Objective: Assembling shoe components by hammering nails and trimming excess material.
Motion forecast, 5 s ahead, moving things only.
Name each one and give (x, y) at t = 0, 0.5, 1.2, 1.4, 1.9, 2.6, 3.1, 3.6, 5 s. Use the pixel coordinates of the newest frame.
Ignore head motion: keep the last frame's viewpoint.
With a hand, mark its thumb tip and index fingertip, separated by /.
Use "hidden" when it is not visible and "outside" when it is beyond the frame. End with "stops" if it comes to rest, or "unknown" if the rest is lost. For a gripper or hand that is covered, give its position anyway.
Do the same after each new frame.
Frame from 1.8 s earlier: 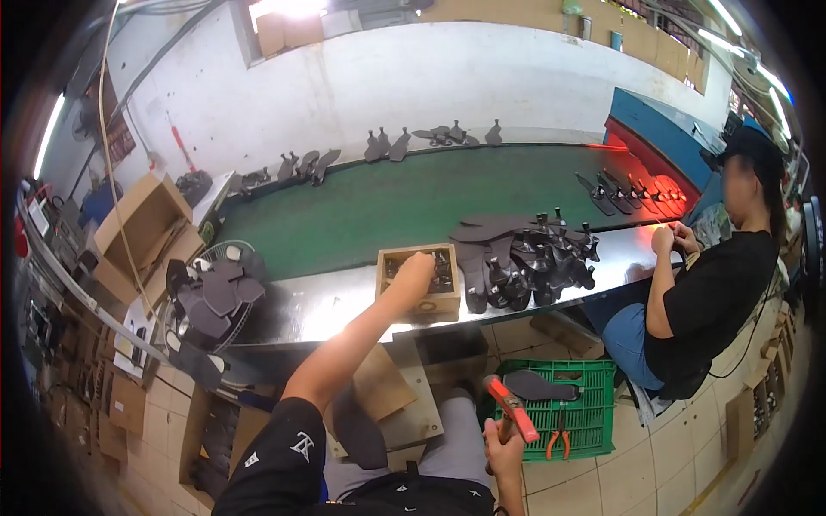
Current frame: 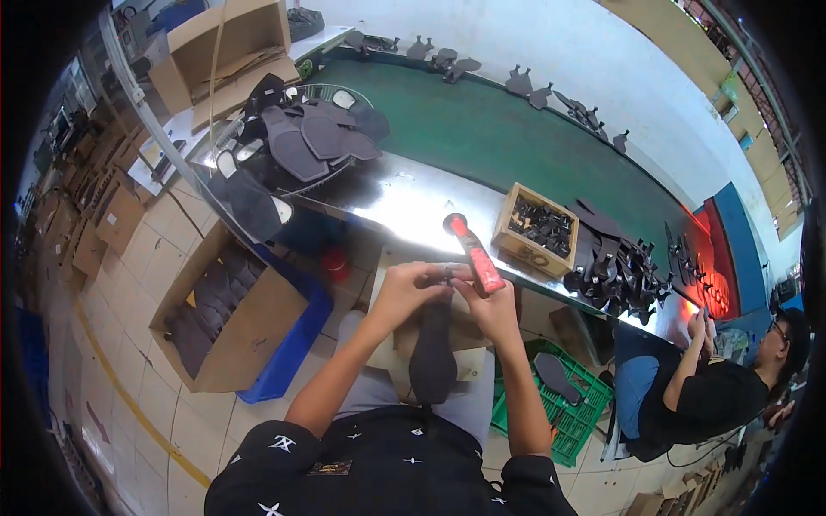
red-headed hammer with wooden handle: (476, 261) (441, 282) (499, 267) (487, 290) (481, 292) (495, 305) (550, 310) (456, 335) (456, 335)
dark heeled shoe sole: (432, 348) (434, 359) (436, 353) (435, 354) (435, 357) (437, 359) (441, 358) (424, 462) (336, 137)
small black heel tip: (448, 273) (446, 278) (443, 284) (443, 285) (446, 284) (445, 287) (445, 287) (446, 399) hidden
left hand: (444, 290)/(444, 275) (441, 296)/(439, 280) (441, 295)/(446, 278) (440, 296)/(446, 278) (438, 295)/(444, 279) (443, 307)/(425, 239) (438, 306)/(442, 285) (437, 425)/(431, 423) (509, 322)/(519, 253)
right hand: (457, 282)/(459, 269) (460, 296)/(454, 281) (480, 314)/(484, 288) (478, 335)/(491, 302) (476, 336)/(489, 306) (474, 339)/(487, 302) (501, 339)/(514, 313) (451, 378)/(443, 348) (512, 300)/(517, 254)

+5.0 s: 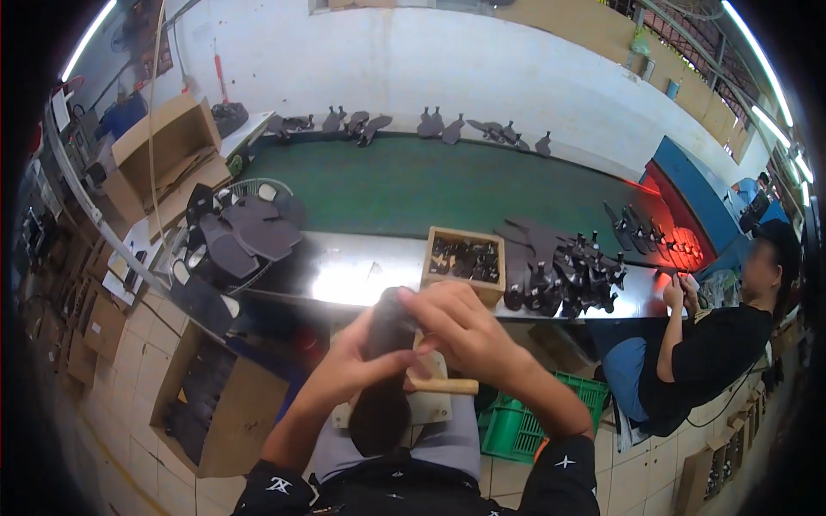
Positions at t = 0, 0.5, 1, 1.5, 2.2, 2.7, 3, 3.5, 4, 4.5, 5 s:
red-headed hammer with wooden handle: (429, 382) (507, 414) (523, 430) (519, 354) (467, 310) (411, 309) (390, 327) (384, 336) (423, 315) (417, 345) (412, 351)
dark heeled shoe sole: (383, 374) (373, 390) (375, 386) (375, 386) (378, 388) (400, 399) (405, 404) stops
small black heel tip: hidden hidden hidden (448, 263) (403, 343) (385, 337) (385, 338) (386, 339) (387, 341) hidden hidden
left hand: (418, 362)/(412, 299) (388, 338)/(367, 302) (441, 255)/(439, 253) (450, 269)/(450, 264) (383, 346)/(366, 322) (385, 351)/(384, 335) (385, 353)/(382, 340) (389, 354)/(382, 337) (386, 353)/(386, 338) (385, 354)/(387, 340) (391, 364)/(360, 309)
right hand: (419, 342)/(406, 301) (503, 441)/(507, 432) (511, 426)/(505, 425) (503, 361)/(502, 349) (414, 347)/(412, 341) (394, 341)/(393, 328) (398, 347)/(391, 335) (401, 352)/(389, 339) (408, 356)/(415, 331) (413, 383)/(416, 354) (412, 388)/(409, 356)

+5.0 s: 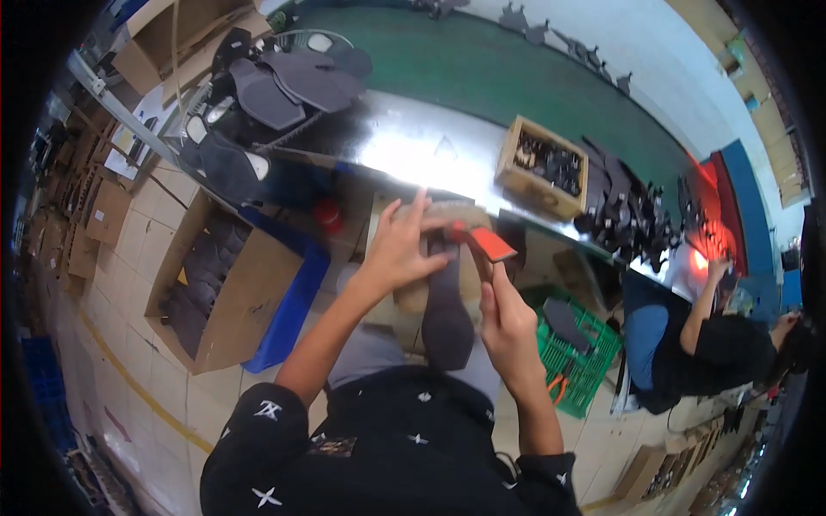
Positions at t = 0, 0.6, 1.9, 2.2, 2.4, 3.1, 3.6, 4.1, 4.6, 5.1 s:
red-headed hammer with wooden handle: (484, 250) (499, 240) (445, 272) (445, 272) (445, 272) (445, 272) (445, 272) (480, 266) (582, 387) (590, 350)
dark heeled shoe sole: (445, 310) (447, 381) (329, 125) (309, 79) stops
dark heeled shoe sole: hidden hidden hidden (657, 196) (644, 197) (680, 157) (579, 217) (429, 295) (434, 291) (434, 291)
left hand: (449, 259)/(427, 186) (446, 336)/(437, 325) (327, 71)/(338, 76) (266, 51)/(254, 37) (309, 102)/(309, 83) (363, 166)/(350, 139) (508, 254)/(506, 161) (446, 217)/(440, 201) (521, 146)/(522, 143) (570, 208)/(582, 202)
right hand: (485, 298)/(493, 259) (508, 282)/(513, 256) (611, 275)/(598, 281) (665, 213)/(674, 223) (663, 205)/(663, 222) (697, 161)/(701, 169) (509, 250)/(501, 228) (486, 322)/(498, 311) (560, 383)/(550, 386) (565, 344)/(562, 335)

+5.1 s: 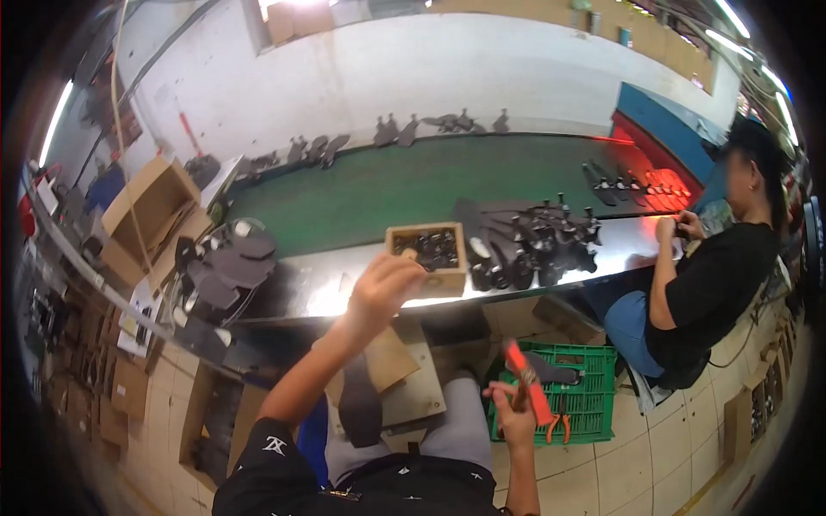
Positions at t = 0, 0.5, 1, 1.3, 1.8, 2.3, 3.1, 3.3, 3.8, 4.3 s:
red-headed hammer with wooden handle: (527, 383) (435, 360) (375, 304) (354, 330) (338, 352) (344, 346) (346, 337) (348, 337) (355, 325) (347, 343)
dark heeled shoe sole: (359, 397) (359, 397) (383, 397) (389, 407) stops
small black heel tip: hidden (373, 392) (361, 332) (353, 346) hidden hidden hidden hidden (359, 347) hidden
left hand: (415, 285)/(416, 275) (349, 411)/(356, 403) (363, 348)/(359, 336) (362, 358)/(357, 342) stops
right hand: (496, 390)/(495, 383) (377, 406)/(379, 377) (365, 337)/(368, 325) (368, 348)/(360, 337) (372, 352)/(353, 344) (364, 356)/(357, 345) (365, 347)/(360, 336) (365, 349)/(359, 338) (366, 348)/(366, 322) (370, 379)/(363, 346)

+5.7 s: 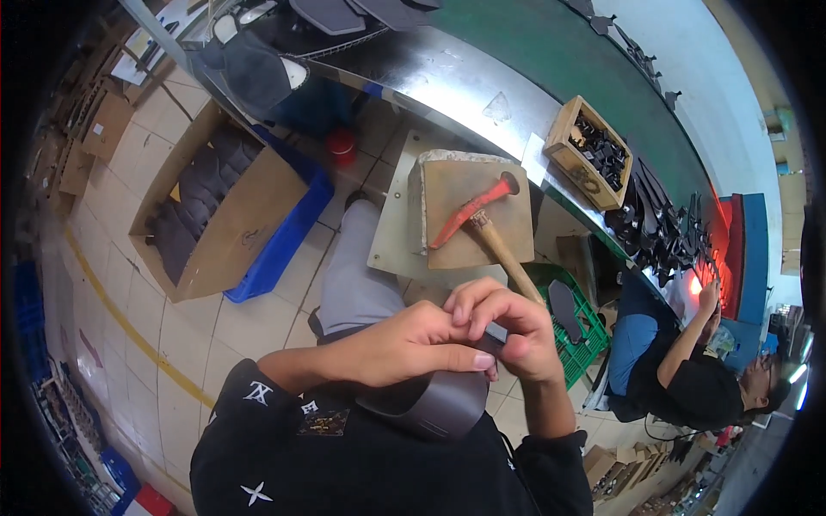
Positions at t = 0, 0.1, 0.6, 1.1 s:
dark heeled shoe sole: (441, 397) (443, 396) (446, 410) (499, 362)
small black heel tip: (494, 334) (492, 329) (491, 356) (527, 302)
left hand: (487, 365)/(495, 368) (485, 358)/(490, 365) (487, 381)/(478, 390) (533, 328)/(545, 293)
right hand: (513, 358)/(463, 327) (522, 342)/(455, 323) (539, 354)/(465, 353) (555, 369)/(517, 318)

